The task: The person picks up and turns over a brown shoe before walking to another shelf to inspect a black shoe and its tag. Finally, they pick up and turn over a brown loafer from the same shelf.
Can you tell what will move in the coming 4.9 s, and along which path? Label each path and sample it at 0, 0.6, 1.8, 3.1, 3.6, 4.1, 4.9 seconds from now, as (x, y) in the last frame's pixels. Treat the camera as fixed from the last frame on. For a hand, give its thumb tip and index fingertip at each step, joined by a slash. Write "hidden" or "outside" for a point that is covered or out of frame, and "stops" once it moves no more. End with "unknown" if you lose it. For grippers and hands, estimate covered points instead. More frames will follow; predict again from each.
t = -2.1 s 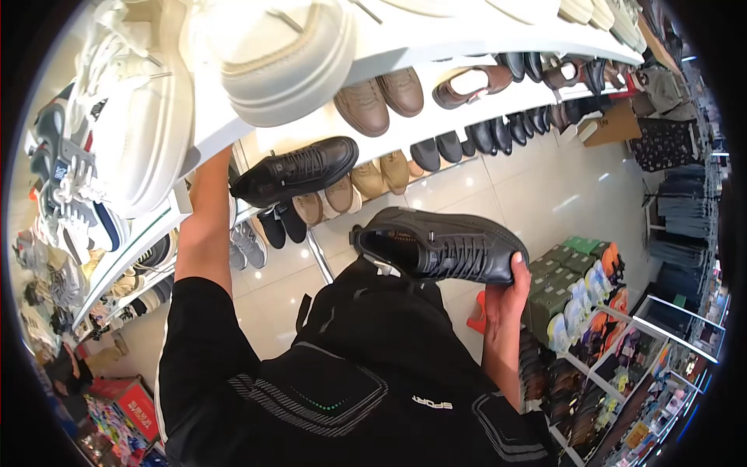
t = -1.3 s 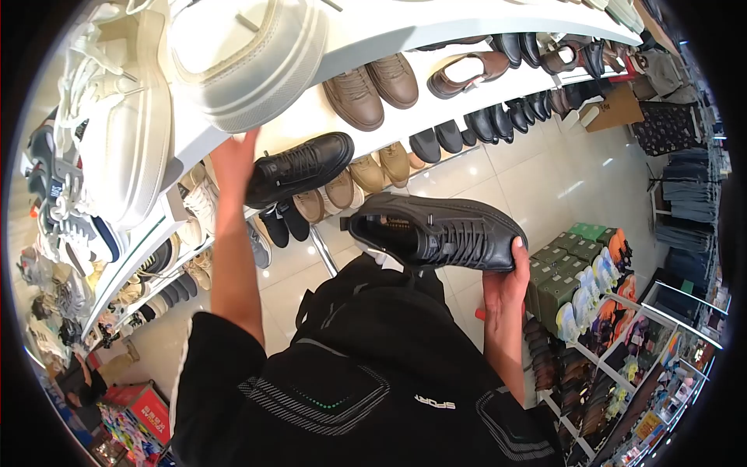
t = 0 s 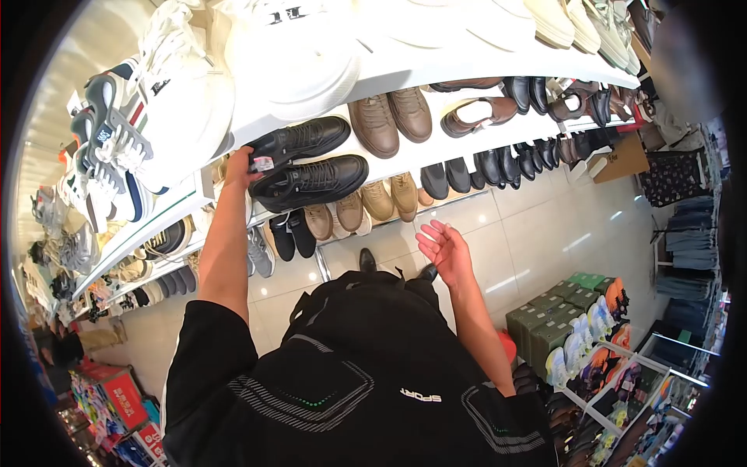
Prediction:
left hand: (250, 144)/(253, 147) (293, 202)/(293, 170) (270, 169)/(276, 162) (396, 192)/(370, 172) (406, 141)/(356, 128) (394, 144)/(352, 126) (432, 125)/(392, 106)
right hand: (448, 225)/(432, 222) (443, 244)/(430, 244) (443, 254)/(431, 254) (524, 255)/(510, 254) (544, 258)/(531, 257) (548, 236)/(535, 237) (565, 221)/(552, 222)

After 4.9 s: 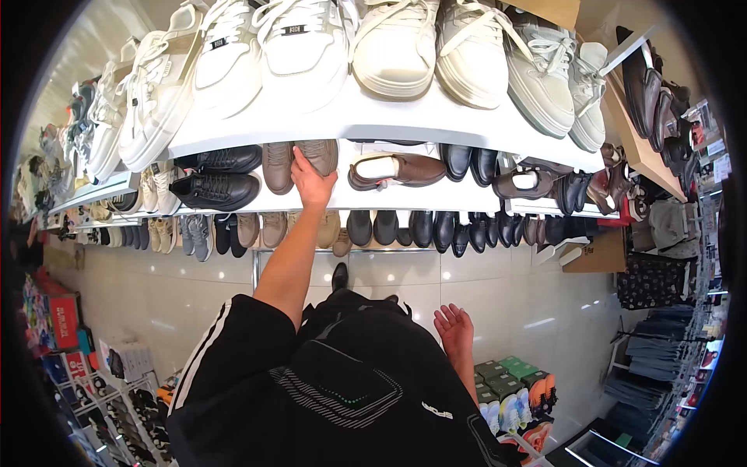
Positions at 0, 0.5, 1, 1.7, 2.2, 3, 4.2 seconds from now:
brown lace-up shoe: (316, 156) (319, 154) (334, 156) stops
black leather loafer with tag: (484, 165) (484, 165) (484, 165) (484, 165) (484, 165) (491, 146) (563, 269)
left hand: (333, 172)/(293, 147) (330, 181)/(293, 162) (419, 287)/(420, 283) (489, 174)/(497, 151) (496, 150)/(499, 129) (496, 153)/(494, 128) (567, 259)/(575, 265)
right hand: (461, 308)/(449, 305) (470, 312)/(458, 307) (484, 341)/(473, 335) (511, 342)/(501, 336) (550, 328)/(541, 322) (569, 319)/(560, 317) (596, 292)/(588, 271)

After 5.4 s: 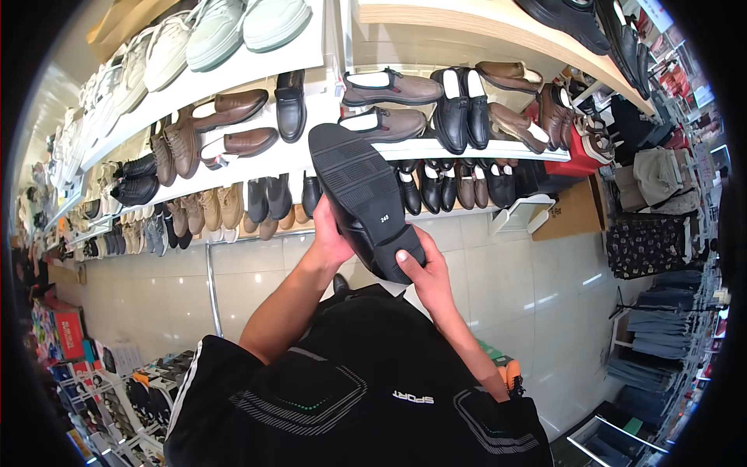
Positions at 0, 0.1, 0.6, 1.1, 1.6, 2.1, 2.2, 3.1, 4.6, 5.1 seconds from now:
black leather loafer with tag: (364, 201) (353, 204) (308, 209) (313, 189) (326, 187) (302, 218) (299, 219) (322, 205) (351, 213) (350, 204)
left hand: (336, 181)/(370, 176) (325, 182)/(361, 177) (283, 192)/(319, 181) (261, 178)/(297, 158) (263, 164)/(277, 147) (227, 216)/(241, 195) (223, 219)/(240, 195) (257, 178)/(274, 165) (284, 227)/(309, 225) (291, 222)/(323, 225)
right hand: (399, 252)/(403, 227) (380, 259)/(391, 224) (314, 289)/(349, 216) (346, 251)/(357, 192) (390, 223)/(375, 187) (370, 237)/(347, 215) (368, 238)/(345, 216) (380, 184)/(360, 199) (408, 147)/(375, 162) (404, 138)/(364, 141)

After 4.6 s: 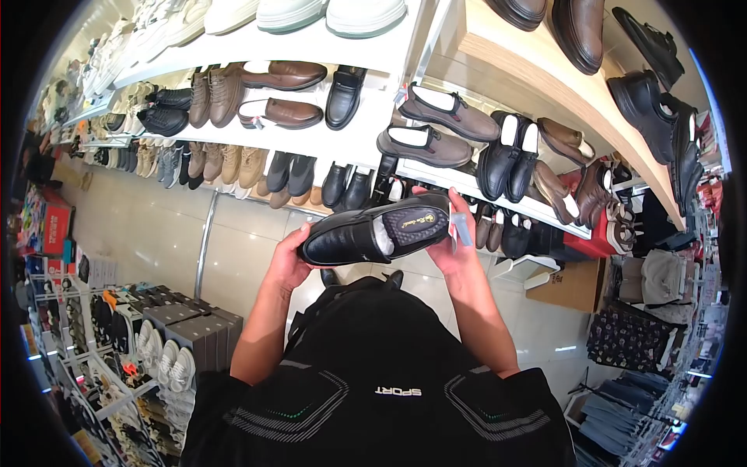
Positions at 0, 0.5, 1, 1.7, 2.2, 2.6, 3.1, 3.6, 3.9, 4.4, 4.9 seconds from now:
black leather loafer with tag: (373, 232) (376, 226) (390, 229) (395, 232) (385, 233) (372, 249) (369, 255) (371, 252) (370, 251) (371, 246) (392, 227)
left hand: (302, 221)/(327, 226) (311, 218)/(341, 231) (333, 227)/(357, 238) (339, 225)/(360, 231) (410, 179)/(427, 146) (414, 175)/(428, 157) (411, 183)/(419, 163) (413, 182)/(427, 159) (414, 181)/(423, 160) (412, 186)/(424, 162) (413, 197)/(414, 177)
right hand: (453, 190)/(415, 191) (455, 185)/(415, 172) (463, 190)/(436, 170) (467, 201)/(435, 178) (445, 169)/(411, 158) (422, 176)/(399, 171) (414, 180)/(389, 177) (425, 180)/(397, 175) (425, 179)/(394, 172) (426, 174)/(395, 169) (455, 176)/(421, 170)

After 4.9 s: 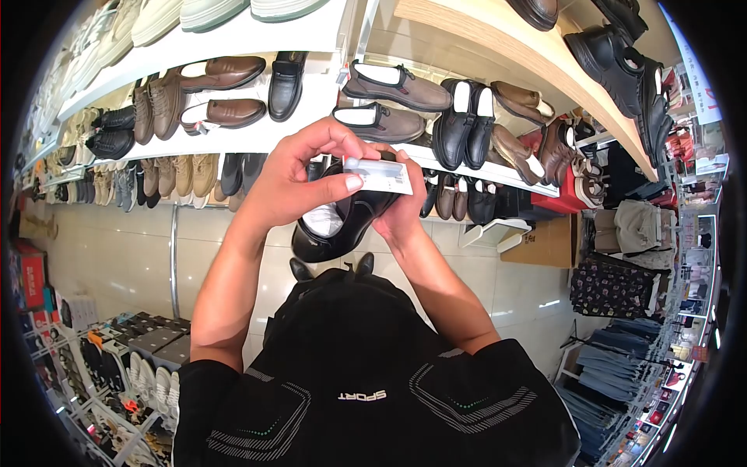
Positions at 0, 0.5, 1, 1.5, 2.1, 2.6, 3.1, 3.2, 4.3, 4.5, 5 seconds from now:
black leather loafer with tag: (343, 216) (361, 213) (364, 208) (373, 204) (360, 209) (334, 220) (320, 238) (321, 241) (443, 270) (455, 270) (436, 266)
left hand: (359, 182)/(357, 160) (356, 191)/(377, 165) (344, 206)/(380, 191) (354, 184)/(366, 162) (325, 162)/(359, 163) (304, 169)/(348, 178) (293, 189)/(338, 202) (296, 192)/(340, 206) (445, 230)/(462, 237) (457, 234)/(471, 238) (455, 271)/(481, 238)
right hand: (406, 151)/(368, 150) (409, 179)/(378, 161) (406, 194)/(378, 171) (381, 208)/(380, 178) (366, 221)/(372, 188) (329, 247)/(355, 197) (307, 260)/(343, 219) (310, 263)/(345, 222) (439, 289)/(457, 251) (458, 283)/(466, 249) (488, 240)/(461, 224)

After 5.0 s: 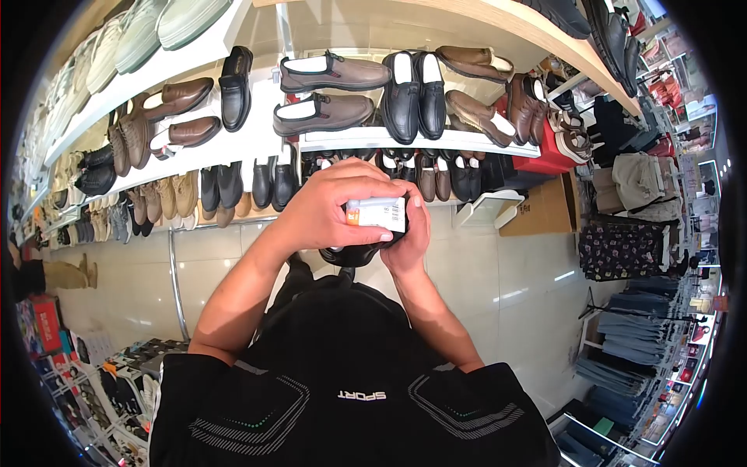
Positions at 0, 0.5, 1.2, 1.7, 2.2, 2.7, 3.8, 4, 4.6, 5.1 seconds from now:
black leather loafer with tag: (361, 233) (355, 210) (261, 164) (243, 99) (266, 79) stops
left hand: (380, 235)/(398, 192) (362, 258)/(345, 145) (275, 221)/(252, 192) (261, 110)/(232, 106) (276, 104)/(246, 98) (276, 109)/(247, 101) (326, 109)/(312, 102) (320, 105)/(310, 105) (324, 101)/(317, 103) (321, 110)/(313, 108)
right hand: (419, 196)/(386, 185) (429, 176)/(395, 163) (359, 142)/(332, 143) (371, 199)/(353, 197) (378, 231)/(363, 225) (366, 235)/(351, 229) (443, 243)/(427, 240) (452, 246)/(436, 242) (449, 233)/(433, 229) (436, 220)/(420, 217)

